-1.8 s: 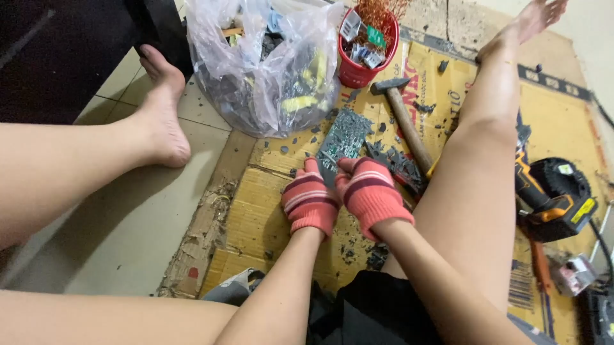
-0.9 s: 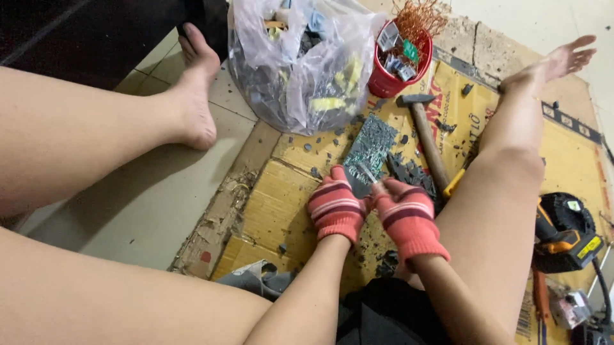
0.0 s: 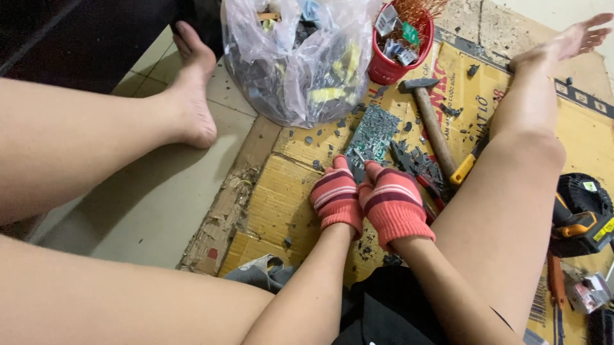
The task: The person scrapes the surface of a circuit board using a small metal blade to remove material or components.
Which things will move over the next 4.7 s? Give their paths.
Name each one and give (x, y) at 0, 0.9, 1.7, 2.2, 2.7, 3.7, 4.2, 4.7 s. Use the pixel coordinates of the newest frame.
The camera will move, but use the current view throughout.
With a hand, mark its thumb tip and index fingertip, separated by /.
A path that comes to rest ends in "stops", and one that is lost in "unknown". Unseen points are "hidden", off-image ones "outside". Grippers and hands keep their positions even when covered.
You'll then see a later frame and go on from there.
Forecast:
green circuit board with gray coating: (368, 145) (372, 145) (364, 143) (366, 145) (364, 146) (365, 145) (376, 155) (370, 142)
left hand: (335, 159)/(347, 184) (362, 180)/(345, 173) (360, 182)/(339, 170) (336, 162)/(347, 184) (352, 177)/(337, 173) (333, 161)/(347, 190) (359, 191)/(353, 183) (336, 160)/(352, 185)

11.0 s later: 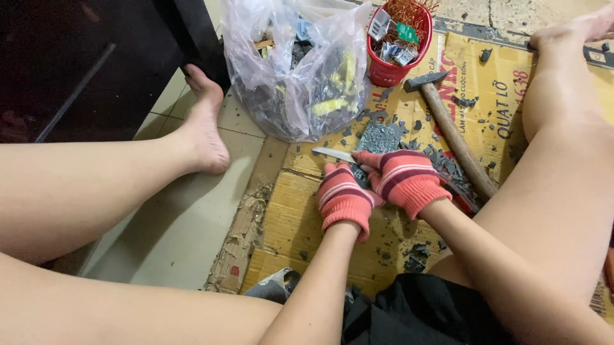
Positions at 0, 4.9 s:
small metal knife blade: (338, 154) (355, 142)
right hand: (378, 175)/(359, 151) (382, 159)/(376, 142)

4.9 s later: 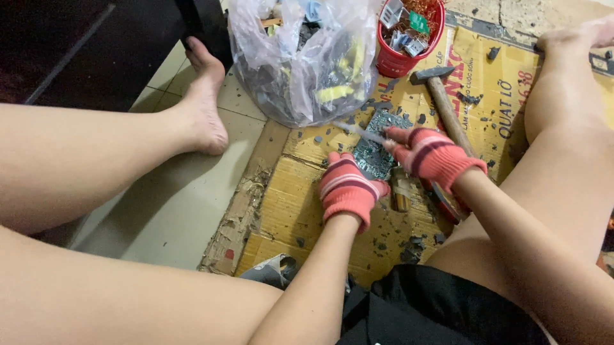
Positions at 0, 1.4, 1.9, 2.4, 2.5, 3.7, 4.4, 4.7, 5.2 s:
green circuit board with gray coating: (374, 153) (374, 161) (369, 161) (372, 161) (374, 162) (359, 175) (342, 177) (344, 176) (332, 176)
small metal knife blade: (363, 133) (365, 147) (355, 145) (372, 128) (387, 118) (399, 154) (383, 165) (378, 147) (345, 176)
left hand: (379, 186)/(348, 161) (369, 189)/(346, 158) (363, 187)/(345, 151) (366, 197)/(353, 159) (364, 198)/(353, 159) (368, 177)/(339, 188) (365, 193)/(322, 196) (350, 162)/(341, 191) (355, 190)/(350, 191)
right hand: (389, 151)/(383, 134) (392, 162)/(383, 137) (394, 163)/(371, 146) (400, 152)/(391, 138) (406, 144)/(400, 131) (402, 179)/(394, 164) (387, 176)/(388, 162) (391, 165)/(380, 168) (376, 193)/(368, 166)

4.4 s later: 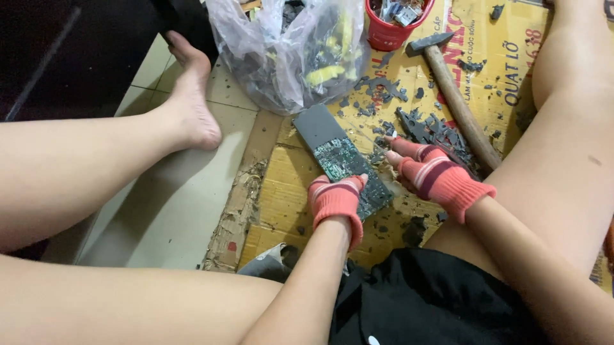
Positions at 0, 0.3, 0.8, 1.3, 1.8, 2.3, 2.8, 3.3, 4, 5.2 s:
small metal knife blade: (384, 145) (376, 126) (344, 160) (338, 166) (341, 167) (325, 160) (355, 115) (338, 161) (337, 167) (329, 153)
left hand: (366, 176)/(324, 181) (345, 145)/(341, 176) (356, 173)/(352, 175) (357, 185)/(356, 181) (349, 187)/(356, 183) (376, 187)/(354, 180) (358, 181)/(354, 170) (368, 181)/(353, 176) (345, 188)/(353, 179) (353, 177)/(351, 171)
right hand: (387, 156)/(389, 141) (392, 144)/(381, 148) (376, 176)/(368, 147) (373, 179)/(363, 147) (374, 178)/(358, 145) (356, 182)/(351, 163) (375, 145)/(375, 130) (370, 176)/(363, 145) (371, 177)/(357, 147) (366, 172)/(352, 154)

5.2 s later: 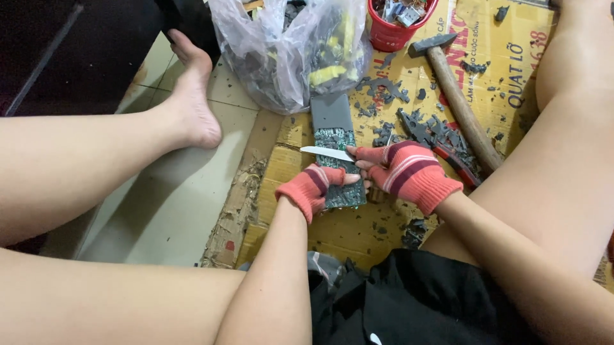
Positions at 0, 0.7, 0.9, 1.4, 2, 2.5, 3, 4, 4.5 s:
small metal knife blade: (329, 152) (343, 160) (343, 160) (344, 159) (331, 157) (343, 157) (342, 153) (337, 147) (334, 148)
left hand: (353, 176)/(352, 171) (352, 180)/(358, 173) (372, 178)/(359, 172) (354, 181)/(358, 175) (351, 180)/(358, 171) (352, 179)/(357, 174) (352, 181)/(358, 175) (354, 181)/(359, 172) (360, 187)/(358, 173)
right hand: (366, 172)/(352, 153) (378, 173)/(369, 146) (379, 176)/(363, 147) (380, 175)/(360, 145) (390, 175)/(354, 157) (367, 172)/(364, 148) (361, 171)/(358, 145) (376, 166)/(360, 131) (367, 163)/(354, 136)

